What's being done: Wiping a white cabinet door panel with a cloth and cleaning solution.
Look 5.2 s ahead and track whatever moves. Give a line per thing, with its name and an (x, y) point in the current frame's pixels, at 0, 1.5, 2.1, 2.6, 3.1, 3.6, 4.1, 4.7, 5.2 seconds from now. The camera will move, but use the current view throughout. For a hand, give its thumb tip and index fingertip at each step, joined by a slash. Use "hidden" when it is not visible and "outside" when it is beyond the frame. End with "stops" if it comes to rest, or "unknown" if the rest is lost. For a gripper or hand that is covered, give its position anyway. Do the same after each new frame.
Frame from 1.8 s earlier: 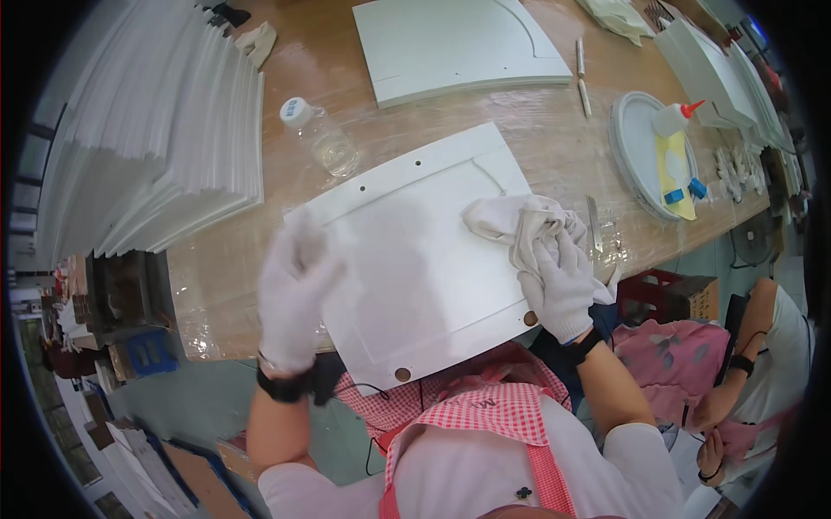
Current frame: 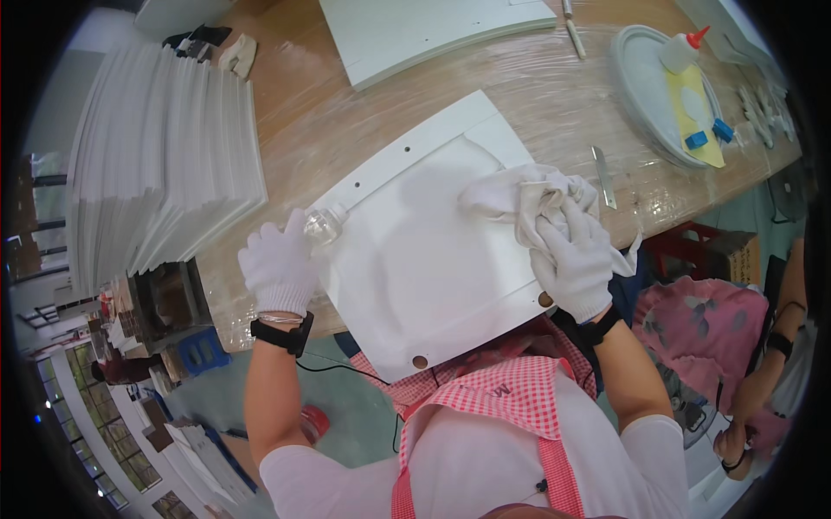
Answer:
white cabinet door panel: (428, 240) (438, 239) (446, 234) (448, 251) (459, 248) (457, 253) (456, 242) stops
white wiping cloth: (530, 204) (518, 184) (556, 208) (489, 184) (473, 206) (459, 209) (493, 132) (551, 85) (551, 85)
clear plastic bottle with white cap: (316, 230) hidden (275, 154) stops
small metal scraper blade: (604, 176) (604, 176) (604, 176) (604, 176) (604, 176) (604, 176) hidden hidden (645, 212)
left hand: (307, 255)/(296, 217) (318, 276)/(290, 257) (397, 333)/(348, 304) (418, 352)/(370, 319) (418, 352)/(367, 315) (414, 351)/(362, 308) (412, 336)/(360, 296) (399, 348)/(352, 308) (401, 346)/(351, 306)
right hand: (544, 251)/(543, 220) (536, 240)/(531, 217) (581, 234)/(579, 212) (452, 164)/(450, 153) (434, 192)/(432, 189) (413, 198)/(419, 195) (499, 82)/(498, 76) (614, 166)/(622, 166) (635, 222)/(644, 214)

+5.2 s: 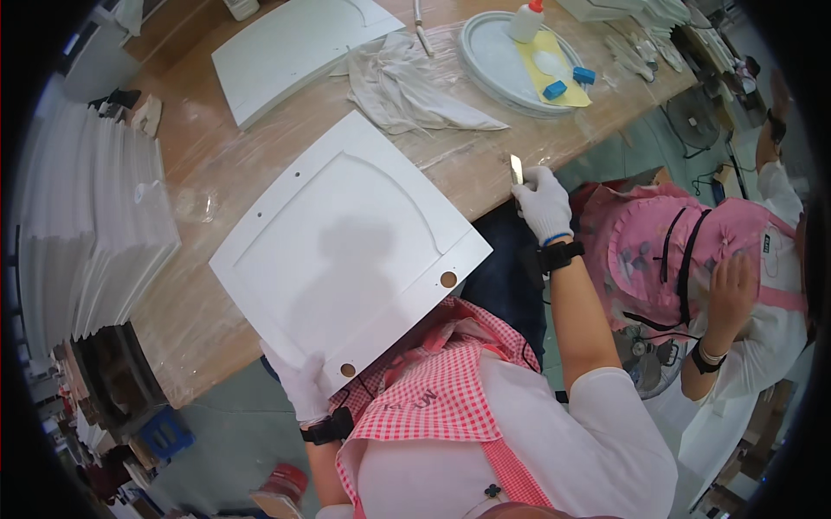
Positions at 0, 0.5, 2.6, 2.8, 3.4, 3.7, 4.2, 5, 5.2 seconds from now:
white cabinet door panel: (348, 253) (340, 262) (343, 259) (333, 269) (340, 260) (341, 256) stops
small metal scraper blade: (517, 171) (370, 160) hidden (326, 156) (333, 142) hidden hidden hidden hidden
left hand: (320, 359)/(268, 332) (336, 365)/(284, 338) (337, 353)/(288, 338) (337, 352)/(283, 337) (341, 351)/(286, 333) (335, 349)/(281, 333) (327, 340)/(281, 323) (290, 356)/(325, 326) (288, 350)/(326, 320)
right hand: (516, 187)/(523, 178) (395, 171)/(394, 152) (289, 236)/(281, 226) (336, 174)/(335, 170) (347, 149)/(350, 145) (314, 202)/(314, 192) (270, 254)/(261, 245) (306, 324)/(291, 317) (301, 320)/(297, 313)

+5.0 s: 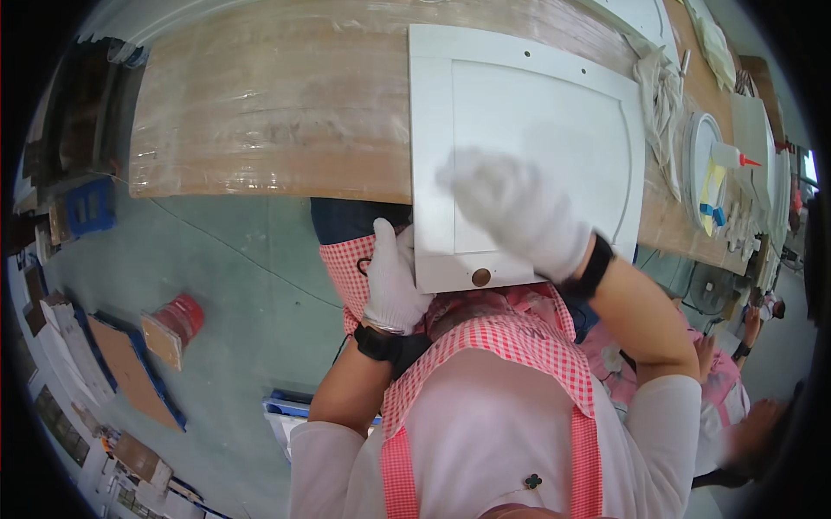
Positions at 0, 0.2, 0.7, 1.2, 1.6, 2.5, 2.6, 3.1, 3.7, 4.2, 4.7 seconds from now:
white cabinet door panel: (530, 162) (532, 162) (526, 162) (533, 158) (531, 157) (529, 149) (524, 149) (518, 146) (518, 165) (535, 173) (537, 174)
small metal scraper blade: hidden hidden hidden hidden hidden (646, 247) (646, 235) (641, 185) (627, 119) (603, 111) (575, 102)
left hand: (377, 217)/(443, 211) (380, 209)/(447, 207) (421, 208)/(430, 193) (396, 201)/(404, 185) (385, 200)/(389, 186) (384, 193)/(387, 179) (381, 198)/(383, 182) (379, 199)/(377, 188) (443, 250)/(434, 231) (464, 260)/(453, 233) (467, 260)/(459, 231)
right hand: (469, 207)/(457, 185) (458, 196)/(454, 183) (552, 257)/(547, 233) (579, 257)/(579, 239) (622, 265)/(626, 255) (634, 261)/(641, 249) (613, 270)/(619, 253) (621, 243)/(628, 229) (627, 131)/(627, 120) (553, 134)/(551, 108) (571, 112)/(573, 108)

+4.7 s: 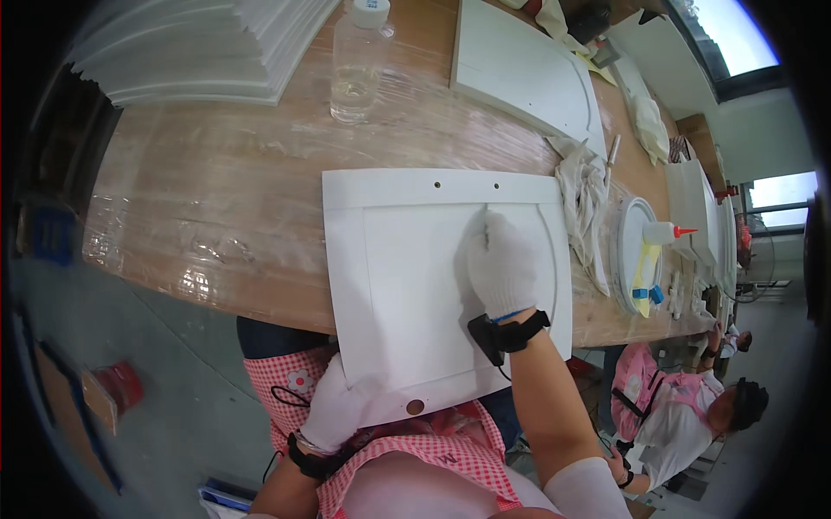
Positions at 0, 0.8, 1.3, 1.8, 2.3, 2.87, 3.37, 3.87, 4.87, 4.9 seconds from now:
white cabinet door panel: (452, 292) (448, 286) (439, 274) (449, 271) (455, 275) (456, 276) (441, 266) stops
white wiping cloth: (584, 205) (584, 205) (584, 205) (584, 205) (584, 205) (584, 205) (584, 205) (568, 200) (580, 326) (574, 320)
clear plastic bottle with white cap: (358, 62) (358, 62) (358, 62) (358, 62) (358, 62) (358, 62) (358, 62) (358, 62) (495, 305) (503, 318)
small metal scraper blade: (487, 218) (535, 292) (556, 329) (575, 343) (570, 348) (564, 354) (609, 324) hidden hidden hidden
left hand: (375, 380)/(370, 351) (371, 374)/(364, 353) (325, 340)/(319, 325) (311, 329)/(309, 313) (305, 324)/(302, 304) (300, 319)/(297, 301) (283, 319)/(282, 312) (251, 314)/(230, 299) (450, 303)/(483, 251) (453, 318)/(492, 270)
right hand: (482, 229)/(485, 224) (408, 265)/(408, 239) (552, 343)/(558, 329) (556, 358)/(569, 337) (551, 363)/(563, 344) (548, 370)/(560, 351) (597, 332)/(605, 316) (580, 203)/(593, 184) (607, 330)/(610, 312) (592, 323)/(599, 307)

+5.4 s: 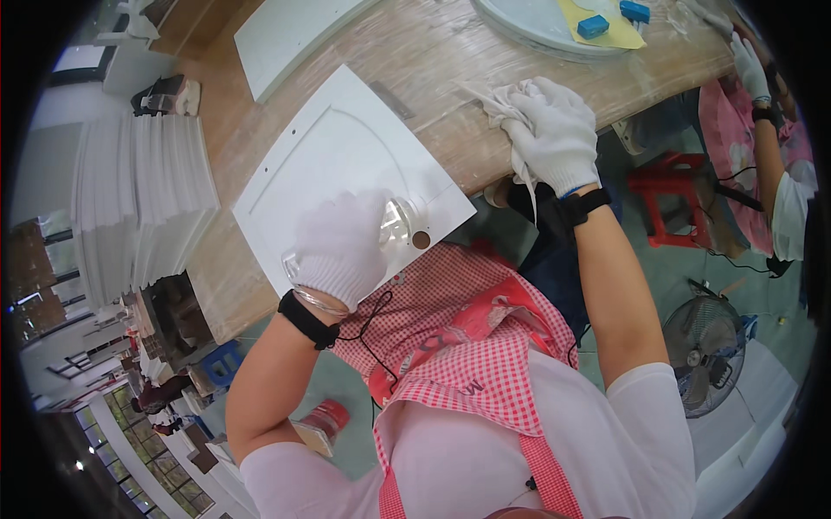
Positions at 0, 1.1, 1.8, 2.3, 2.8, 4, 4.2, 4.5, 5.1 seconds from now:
white cabinet door panel: (348, 188) (348, 188) (349, 204) stops
white wiping cloth: (513, 119) (531, 134) (481, 214) (482, 224) (478, 201) (472, 211) (465, 181) (474, 199) (468, 198)
clear plastic bottle with white cap: (370, 231) (221, 136) stops
left hand: (367, 242)/(373, 202) (254, 135)/(230, 147) (417, 249)/(406, 215) (417, 248)/(407, 217) (416, 248)/(407, 216) (409, 251)/(405, 214) unknown
right hand: (513, 122)/(515, 97) (530, 127)/(532, 101) (491, 222)/(477, 202) (486, 225)/(475, 213) (479, 204)/(475, 192) (466, 205)/(469, 199) (463, 185)/(472, 182) (467, 194)/(476, 191) (466, 197)/(467, 187)

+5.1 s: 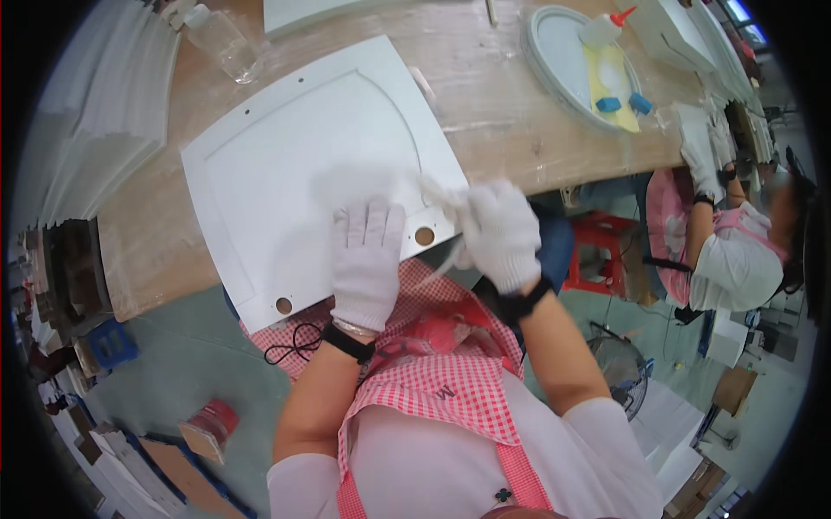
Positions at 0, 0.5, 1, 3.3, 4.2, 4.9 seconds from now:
white cabinet door panel: (325, 180) (327, 175) (328, 176) (309, 191) (311, 175) (329, 166)
white wiping cloth: (454, 208) (465, 221) (457, 192) (331, 86) (366, 193) (445, 206)
left hand: (385, 246)/(394, 205) (388, 244)/(398, 204) (399, 242)/(399, 206) (432, 245)/(424, 206) (387, 240)/(380, 207) (279, 289)/(272, 249)
right hand: (467, 206)/(469, 197) (469, 209)/(476, 201) (461, 181)/(470, 178) (318, 88)/(323, 80) (362, 187)/(353, 177) (432, 222)/(422, 201)

